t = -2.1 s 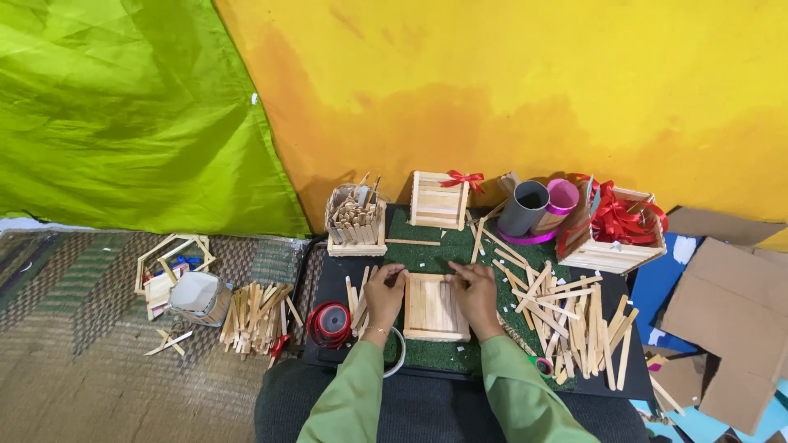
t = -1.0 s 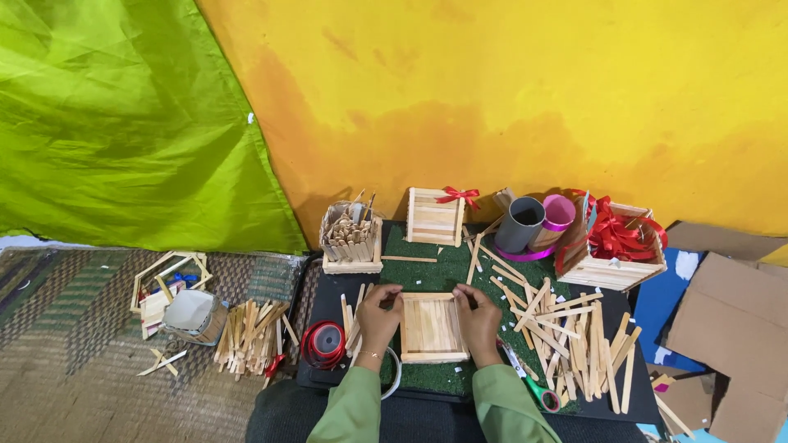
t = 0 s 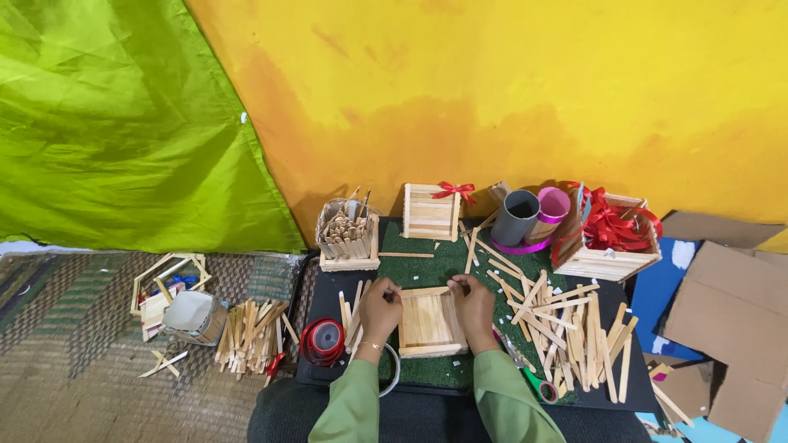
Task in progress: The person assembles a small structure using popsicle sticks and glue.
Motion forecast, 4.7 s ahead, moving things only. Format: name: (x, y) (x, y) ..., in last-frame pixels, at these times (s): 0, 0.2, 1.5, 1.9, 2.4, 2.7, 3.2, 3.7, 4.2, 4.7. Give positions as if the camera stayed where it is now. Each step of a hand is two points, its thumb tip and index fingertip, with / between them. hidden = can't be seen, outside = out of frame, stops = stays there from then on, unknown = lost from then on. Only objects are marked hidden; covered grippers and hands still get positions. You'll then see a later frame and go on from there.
square popsicle stick tray: (431, 321) (430, 322) (416, 306) stops
popsicle sticks with blue ribbon: hidden hidden hidden hidden (561, 324) (577, 321) (578, 323) (474, 367) (450, 368) (449, 371)
left hand: (395, 296)/(398, 294) (395, 296)/(398, 291) (382, 279)/(376, 264) (454, 341)/(453, 319) (459, 360)/(463, 344) (458, 358)/(461, 340) (478, 355)/(480, 337) (489, 391)/(510, 368) (465, 394)/(474, 351) (458, 397)/(471, 373)
right hand: (448, 282)/(452, 281) (449, 284)/(456, 276) (561, 329)/(570, 314) (556, 333)/(557, 332) (573, 327)/(577, 321) (596, 334)/(598, 334) (599, 338)/(602, 333) (542, 350)/(539, 342) (503, 365)/(507, 348) (482, 386)/(475, 376)

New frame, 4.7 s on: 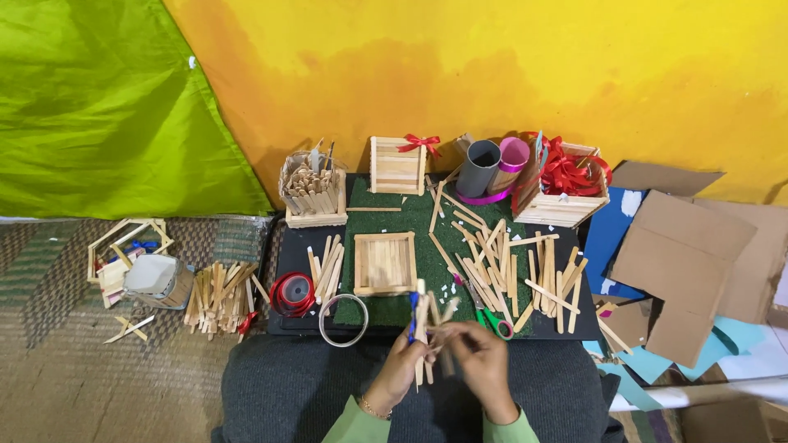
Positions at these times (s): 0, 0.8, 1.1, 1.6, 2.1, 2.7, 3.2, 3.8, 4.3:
popsicle sticks with blue ribbon: (419, 326) (397, 329) (385, 325) (369, 314) (379, 317) (413, 324) (421, 333) (420, 322) (419, 316)
popsicle sticks tied with twine: (443, 332) (432, 328) (485, 282) (584, 159) (574, 158) (568, 159) stops
left hand: (427, 349)/(440, 327) (438, 345)/(436, 331) (423, 336)/(421, 326) (399, 322)/(403, 322) (409, 325)/(411, 322) (421, 349)/(403, 331) (437, 364)/(416, 343) (400, 327)/(423, 320) (406, 329)/(412, 320)
right hand: (449, 336)/(443, 328) (445, 334)/(438, 329) (500, 289)/(493, 295) (585, 165)/(588, 171) (590, 172)/(586, 162) (441, 266)/(432, 259) (433, 327)/(425, 324) (435, 308)/(429, 301) (420, 319)/(415, 310)

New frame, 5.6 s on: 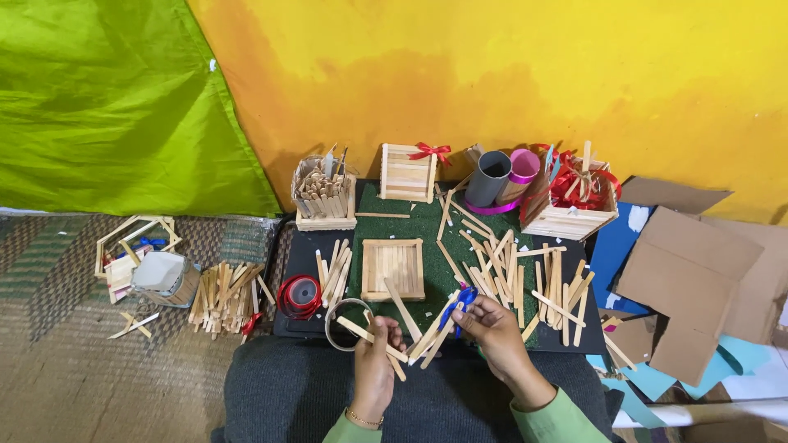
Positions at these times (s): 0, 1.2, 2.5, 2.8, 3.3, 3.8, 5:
green-handled scissors: (491, 327) (491, 327) (491, 327) (491, 327) (491, 327) (493, 321) (433, 237)
popsicle sticks with blue ribbon: (448, 317) (639, 138) (575, 169) stops
left hand: (377, 317)/(398, 327) (403, 354)/(387, 348) (444, 374)/(430, 355) (418, 353)/(408, 329) (412, 357)/(406, 342) (410, 358)/(407, 342) (399, 354)/(401, 344)
right hand: (457, 315)/(453, 308) (645, 135)/(657, 127) (463, 350)/(455, 341) (644, 185)/(647, 172) (591, 188)/(598, 137) (497, 347)/(495, 319) (582, 214)/(590, 192)

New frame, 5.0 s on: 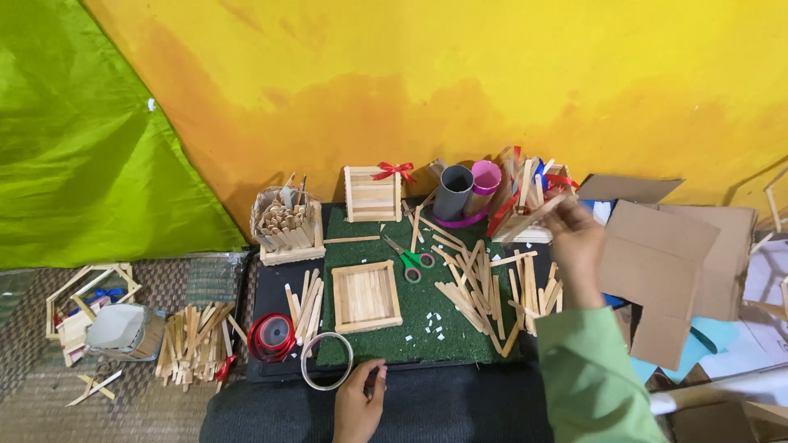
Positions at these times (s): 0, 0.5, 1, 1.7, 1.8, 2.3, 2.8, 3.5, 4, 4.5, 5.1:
small stack of popsicle sticks: hidden hidden (458, 294) (443, 340) (433, 347) (426, 360) (423, 355) hidden hidden hidden hidden
bunch of popsicle sticks: hidden hidden hidden (530, 297) (530, 297) (530, 297) (530, 297) (530, 297) (530, 297) (531, 289) (542, 280)
left hand: (382, 379)/(383, 367) (380, 377)/(381, 365) (376, 376)/(376, 360) (436, 380)/(432, 359) (433, 374)/(432, 363) (425, 384)/(423, 376) (418, 377)/(423, 368) (295, 309)/(292, 314) (343, 339)/(341, 329) (349, 347)/(351, 338) (380, 352)/(383, 344)
right hand: (546, 217)/(551, 194) (573, 193)/(583, 166) (455, 313)/(455, 288) (447, 347)/(444, 340) (436, 359)/(434, 346) (438, 372)/(428, 356) (431, 371)/(427, 346) (466, 339)/(477, 324) (485, 324)/(494, 318) (532, 314)/(538, 306) (553, 313)/(549, 308)

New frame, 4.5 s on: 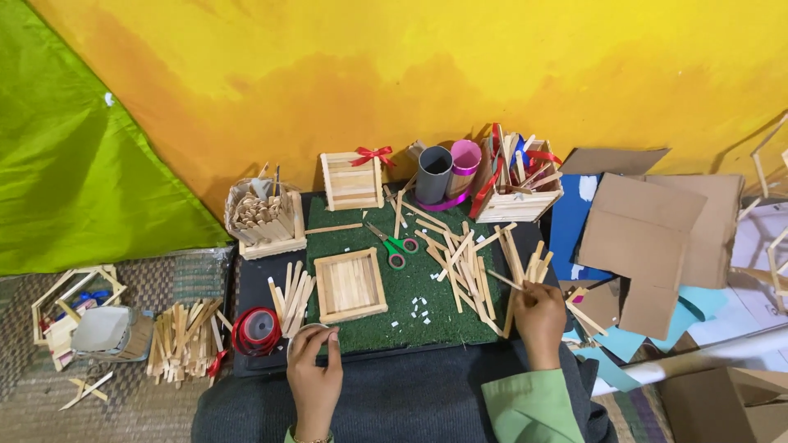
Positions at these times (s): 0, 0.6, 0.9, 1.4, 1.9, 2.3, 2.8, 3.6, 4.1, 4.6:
bunch of popsicle sticks: (517, 271) (527, 262) (419, 297) (378, 348) (387, 351) (388, 344) (364, 350) (351, 344) (371, 343) (381, 343)
popsicle stick: hidden hidden hidden hidden hidden hidden (391, 329) (396, 304) (388, 309) (388, 309)
popsicle stick: hidden hidden hidden (372, 396) (363, 397) hidden hidden (408, 378) stops
left hand: (335, 341)/(336, 332) (367, 343)/(370, 335) (408, 322)/(402, 285) (394, 363)/(398, 303) (386, 360)/(399, 317) (399, 347)/(403, 329) (376, 341)/(384, 340) (372, 344)/(373, 344) (403, 360)/(387, 355) (412, 375)/(394, 365)
right hand: (521, 296)/(527, 287) (541, 294)/(537, 289) (458, 333)/(456, 322) (404, 381)/(409, 359) (420, 364)/(414, 357) (417, 364)/(414, 364) (415, 362)/(409, 355) (422, 339)/(422, 331) (408, 336)/(405, 316) (420, 314)/(418, 306)

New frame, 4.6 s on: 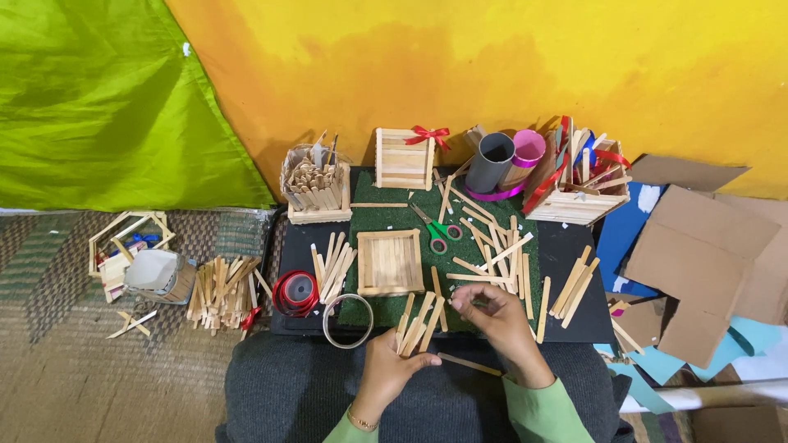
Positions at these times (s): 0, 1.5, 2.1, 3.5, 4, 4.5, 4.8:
bunch of popsicle sticks: (416, 327) (361, 328) (411, 334) (301, 315) (371, 325) (389, 320) (397, 326)
popsicle stick: hidden hidden hidden (468, 275) (430, 301) stops
popsicle stick: hidden hidden hidden hidden (382, 323) (399, 329) (409, 341)
left hand: (440, 363)/(422, 351) (364, 313)/(383, 309) (417, 340)/(426, 334) (311, 316)/(319, 309) (378, 324)/(385, 319) (399, 327)/(402, 326) (410, 334)/(415, 333)
right hand: (456, 304)/(454, 296) (624, 163)/(631, 148) (422, 324)/(415, 313) (479, 282)/(478, 273) (463, 309)/(454, 291) (430, 332)/(431, 315) (423, 328)/(422, 322)

